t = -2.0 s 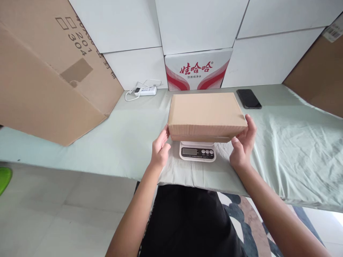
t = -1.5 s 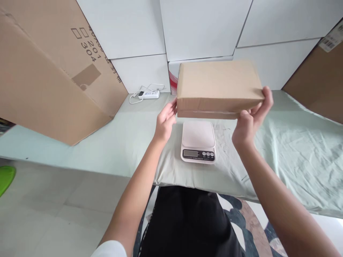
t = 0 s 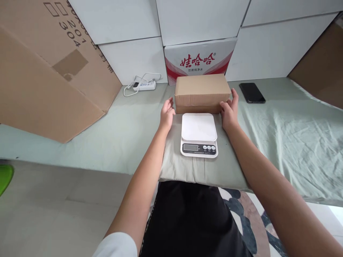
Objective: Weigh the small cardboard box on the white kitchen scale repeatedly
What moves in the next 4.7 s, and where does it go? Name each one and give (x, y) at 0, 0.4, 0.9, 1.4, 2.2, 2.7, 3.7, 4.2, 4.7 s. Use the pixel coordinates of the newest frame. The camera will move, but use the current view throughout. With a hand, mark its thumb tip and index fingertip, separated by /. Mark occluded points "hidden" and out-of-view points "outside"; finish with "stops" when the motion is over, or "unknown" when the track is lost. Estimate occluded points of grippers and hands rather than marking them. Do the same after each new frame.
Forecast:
small brown cardboard box: (202, 94) (202, 93) (201, 93) (213, 102) (209, 111) (209, 111) (208, 111) (208, 111) (224, 88)
left hand: (175, 113)/(173, 98) (177, 114)/(176, 98) (179, 112)/(178, 97) (172, 132)/(171, 114) (173, 136)/(171, 121) (172, 136)/(168, 120) (169, 135)/(166, 119) (172, 134)/(169, 119) (164, 108)/(175, 99)

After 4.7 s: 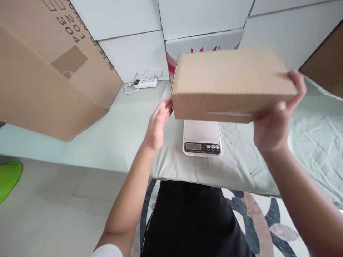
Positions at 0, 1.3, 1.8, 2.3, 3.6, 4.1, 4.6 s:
small brown cardboard box: (229, 84) (206, 90) (206, 89) (206, 90) (213, 109) stops
left hand: (164, 106)/(176, 96) (162, 93)/(167, 91) (167, 97)/(174, 94) (174, 95)/(180, 93) (168, 129)/(175, 115) (168, 128)/(175, 115) (161, 129)/(166, 113)

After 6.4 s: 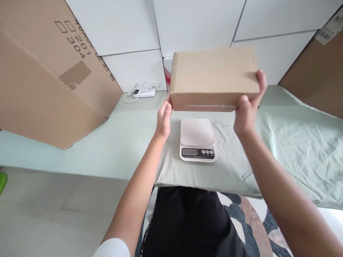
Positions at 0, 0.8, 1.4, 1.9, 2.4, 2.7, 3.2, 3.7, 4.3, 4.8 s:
small brown cardboard box: (214, 79) (200, 101) (201, 102) (200, 101) (200, 100) (200, 100) (208, 91) (206, 118) stops
left hand: (168, 103)/(177, 91) (173, 105)/(179, 104) (165, 103)/(171, 102) (171, 105)/(178, 104) (171, 105)/(178, 104) (171, 105)/(177, 104) (169, 111)/(175, 102) (169, 139)/(173, 123) (169, 140)/(170, 123) (164, 137)/(169, 124)
right hand: (237, 102)/(254, 73) (217, 105)/(224, 91) (223, 105)/(229, 93) (219, 106)/(220, 95) (219, 106)/(220, 95) (219, 105)/(223, 93) (227, 110)/(240, 84) (228, 138)/(241, 113) (230, 136)/(242, 112) (238, 133)/(242, 110)

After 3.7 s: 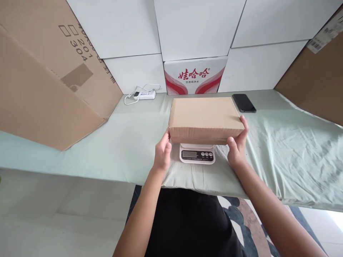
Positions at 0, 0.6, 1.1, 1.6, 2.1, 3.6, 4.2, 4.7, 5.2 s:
small brown cardboard box: (205, 121) (204, 120) (203, 121) (201, 91) (199, 103) (198, 102) (205, 118) stops
left hand: (169, 141)/(173, 125) (169, 142)/(170, 125) (164, 139)/(169, 126) (169, 103)/(175, 98) (174, 108)/(177, 108) (174, 109)/(176, 106) (165, 138)/(172, 126) stops
right hand: (226, 140)/(239, 116) (229, 139)/(240, 116) (236, 135)/(239, 113) (227, 101)/(233, 80) (216, 107)/(219, 95) (215, 108)/(218, 94) (226, 142)/(241, 116) (226, 138)/(238, 116) (229, 137)/(238, 117)

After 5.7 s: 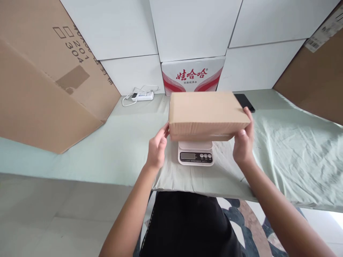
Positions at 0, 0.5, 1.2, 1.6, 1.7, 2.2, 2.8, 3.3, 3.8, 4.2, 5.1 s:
small brown cardboard box: (207, 116) (200, 100) (197, 104) (197, 103) (197, 102) (197, 102) (210, 112) (205, 122) (204, 122) (204, 123) (207, 91)
left hand: (164, 135)/(171, 121) (175, 109)/(177, 105) (173, 109)/(176, 107) (173, 108)/(175, 107) (172, 108)/(173, 106) (172, 109)/(176, 107) (164, 130)/(171, 117) (166, 141)/(171, 129) (167, 141)/(171, 128) (166, 142)/(170, 128) (159, 111)/(170, 103)
right hand: (239, 131)/(245, 108) (215, 107)/(223, 91) (213, 108)/(219, 94) (213, 107)/(219, 94) (213, 107)/(220, 94) (213, 107)/(218, 95) (231, 134)/(247, 105) (226, 140)/(239, 116) (227, 139)/(237, 115) (230, 139)/(239, 115) unknown

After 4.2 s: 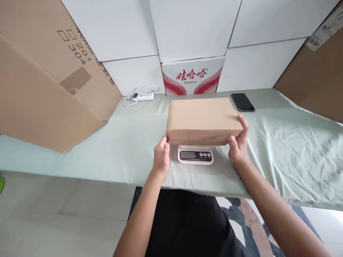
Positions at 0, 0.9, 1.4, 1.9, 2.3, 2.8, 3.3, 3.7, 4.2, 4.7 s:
small brown cardboard box: (203, 122) (206, 91) (195, 103) (196, 103) (196, 103) (196, 103) (201, 107) (200, 118) (201, 119) (200, 91)
left hand: (166, 141)/(170, 128) (159, 111)/(169, 103) (169, 108)/(175, 108) unknown

